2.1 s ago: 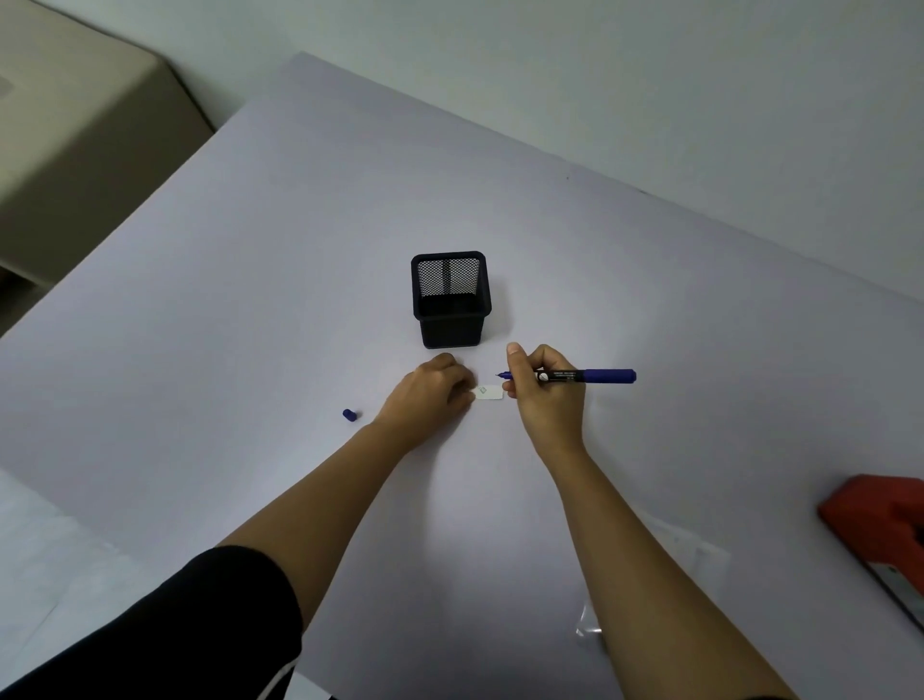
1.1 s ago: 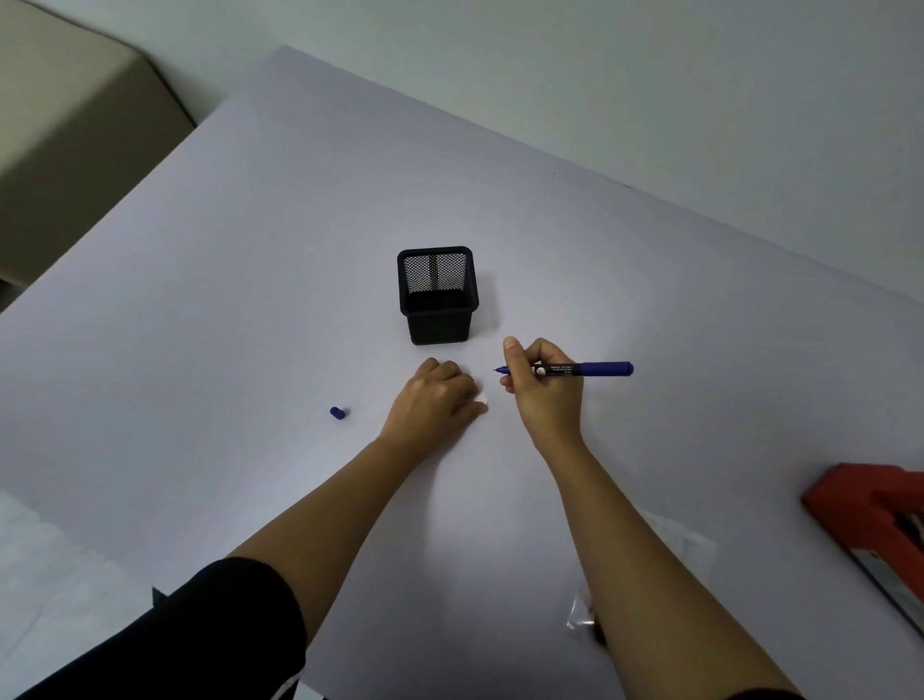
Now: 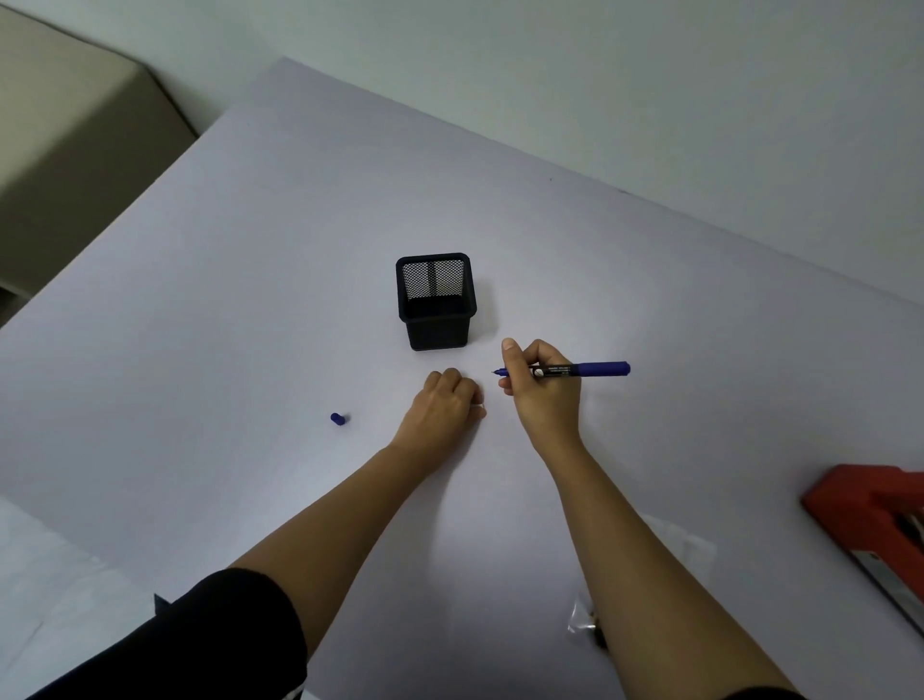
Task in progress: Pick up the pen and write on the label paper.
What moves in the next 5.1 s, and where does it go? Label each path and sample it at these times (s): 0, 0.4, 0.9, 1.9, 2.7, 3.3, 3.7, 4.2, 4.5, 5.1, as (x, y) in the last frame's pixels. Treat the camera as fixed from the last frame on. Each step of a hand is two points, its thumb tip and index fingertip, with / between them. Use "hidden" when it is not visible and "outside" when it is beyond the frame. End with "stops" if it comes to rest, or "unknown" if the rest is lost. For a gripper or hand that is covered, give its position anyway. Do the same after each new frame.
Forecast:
blue marker pen: (563, 371) (566, 372) (561, 378) (513, 417) (507, 421) stops
small white printed label: (477, 400) (479, 401) (469, 406) (449, 417) stops
left hand: (480, 398)/(473, 386) (481, 405)/(474, 392) (474, 426)/(478, 415) (439, 423)/(444, 409) (438, 423)/(443, 410) (438, 423)/(442, 406) (437, 422)/(436, 402) (418, 408)/(423, 395) (420, 411)/(426, 399) (434, 420)/(439, 406)
right hand: (510, 339)/(515, 369) (512, 341)/(517, 373) (507, 347)/(515, 378) (468, 391)/(472, 415) (463, 397)/(468, 419) stops

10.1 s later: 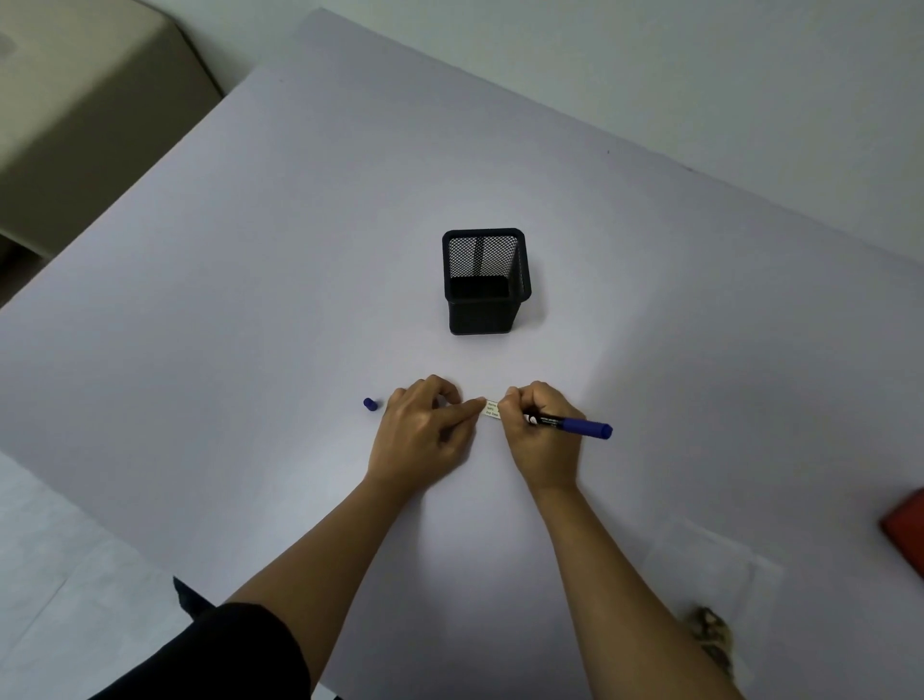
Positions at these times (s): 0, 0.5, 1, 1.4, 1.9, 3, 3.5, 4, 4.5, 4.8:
blue marker pen: (554, 421) (553, 420) (555, 418) (553, 419) (558, 414) (608, 397) (593, 377) (591, 370) (577, 319) (567, 203)
small blue pen cap: (371, 404) (371, 404) (371, 404) (371, 404) (371, 404) (381, 383) (491, 360) (509, 365) (493, 324) (498, 248)
left hand: (474, 411)/(479, 399) (474, 411)/(479, 399) (473, 411)/(480, 399) (473, 411)/(480, 400) (474, 411)/(480, 399) (380, 387)/(386, 376) (477, 355)/(495, 350) (495, 354)/(512, 355) (479, 314)/(497, 311) (446, 251)/(440, 226)
right hand: (514, 388)/(517, 416) (514, 388)/(519, 417) (515, 389)/(520, 419) (513, 387)/(519, 417) (517, 387)/(524, 418) (606, 362)/(591, 377) (589, 347)/(574, 359) (570, 343)/(568, 356) (595, 292)/(594, 291) (606, 168)/(605, 155)

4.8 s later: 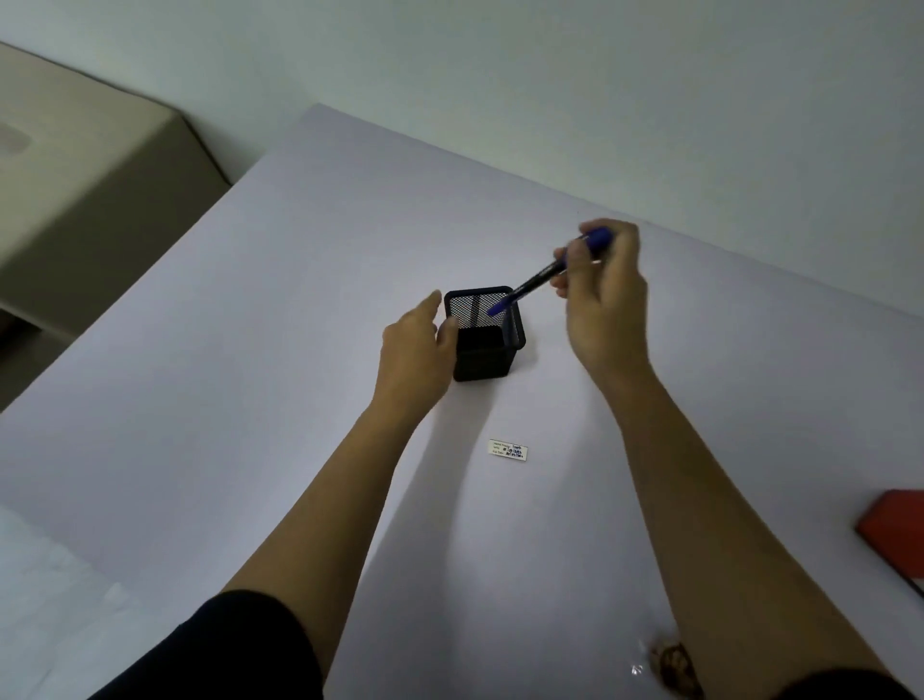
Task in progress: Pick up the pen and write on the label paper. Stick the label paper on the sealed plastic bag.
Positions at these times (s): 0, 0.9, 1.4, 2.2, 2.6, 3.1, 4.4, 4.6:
blue marker pen: (552, 270) (487, 321) stops
small white printed label: (508, 450) (508, 450) (514, 453) (508, 445) (510, 444) (513, 436) (528, 425) (528, 425)
left hand: (450, 312)/(443, 290) (437, 370)/(439, 357) (492, 452)/(491, 436) (496, 443)/(497, 439) (502, 440)/(499, 435) (501, 432)/(505, 426) (507, 425)/(518, 414) (507, 424)/(517, 417)
right hand: (580, 242)/(579, 232) (546, 340)/(556, 304) (520, 465)/(527, 441) (529, 451)/(518, 441) (526, 447)/(516, 439) (528, 437)/(517, 434) (538, 420)/(537, 401) (535, 424)/(534, 405)

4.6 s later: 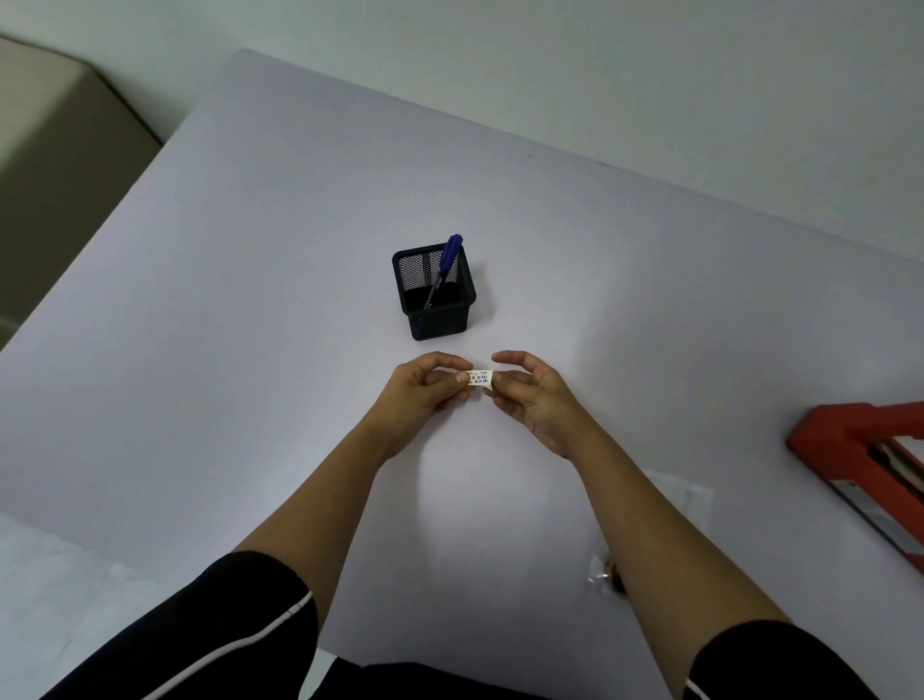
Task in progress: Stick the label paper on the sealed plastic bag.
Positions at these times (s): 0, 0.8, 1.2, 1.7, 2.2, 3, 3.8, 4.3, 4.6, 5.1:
small white printed label: (479, 378) (481, 381) (473, 377) (432, 387) (611, 432) (685, 512) (672, 518) (667, 517) (665, 515) (660, 513)
clear plastic bag of brown pieces: (657, 521) (657, 521) (657, 521) (657, 521) (657, 521) (658, 548) stops
left hand: (465, 377)/(473, 371) (466, 382)/(477, 373) (452, 380)/(462, 373) (424, 393)/(430, 384) (585, 431)/(599, 427) (664, 506)/(674, 509) (661, 509)/(659, 511) (662, 511)/(656, 511) (661, 510)/(655, 509) (640, 504)/(634, 491)
right hand: (492, 375)/(490, 357) (494, 381)/(494, 361) (496, 379)/(502, 362) (502, 374)/(494, 370) (769, 490)/(768, 480) (694, 520)/(701, 515) (701, 523)/(720, 511) (688, 511)/(693, 509) (680, 512)/(692, 507) (675, 512)/(690, 508)

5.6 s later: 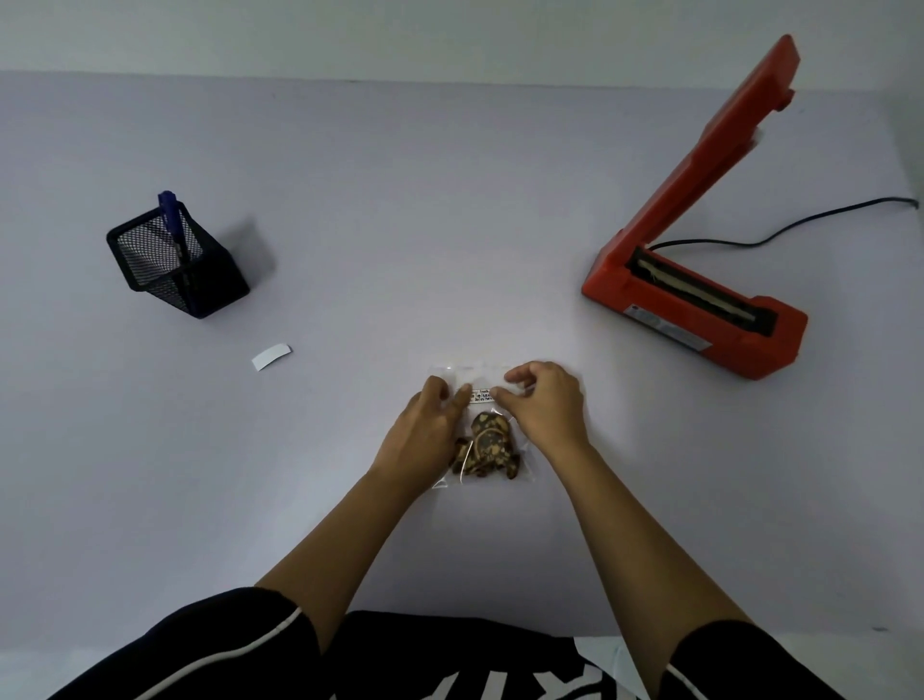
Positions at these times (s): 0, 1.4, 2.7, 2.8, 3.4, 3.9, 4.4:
small white printed label: (481, 395) (481, 395) (468, 385) (455, 375) (429, 212) (426, 116) (428, 100)
clear plastic bag of brown pieces: (482, 426) (482, 426) (465, 414) (451, 405) (427, 236) (425, 140) (430, 125)
left hand: (450, 439)/(460, 391) (445, 443)/(457, 395) (434, 390)/(440, 381) (424, 389)/(436, 377) (400, 225)/(410, 219) (389, 118)/(394, 124) (390, 106)/(394, 111)
right hand: (490, 388)/(504, 380) (484, 383)/(508, 380) (487, 373)/(487, 367) (479, 368)/(479, 362) (466, 211)/(459, 209) (461, 112)/(468, 115) (469, 97)/(468, 100)

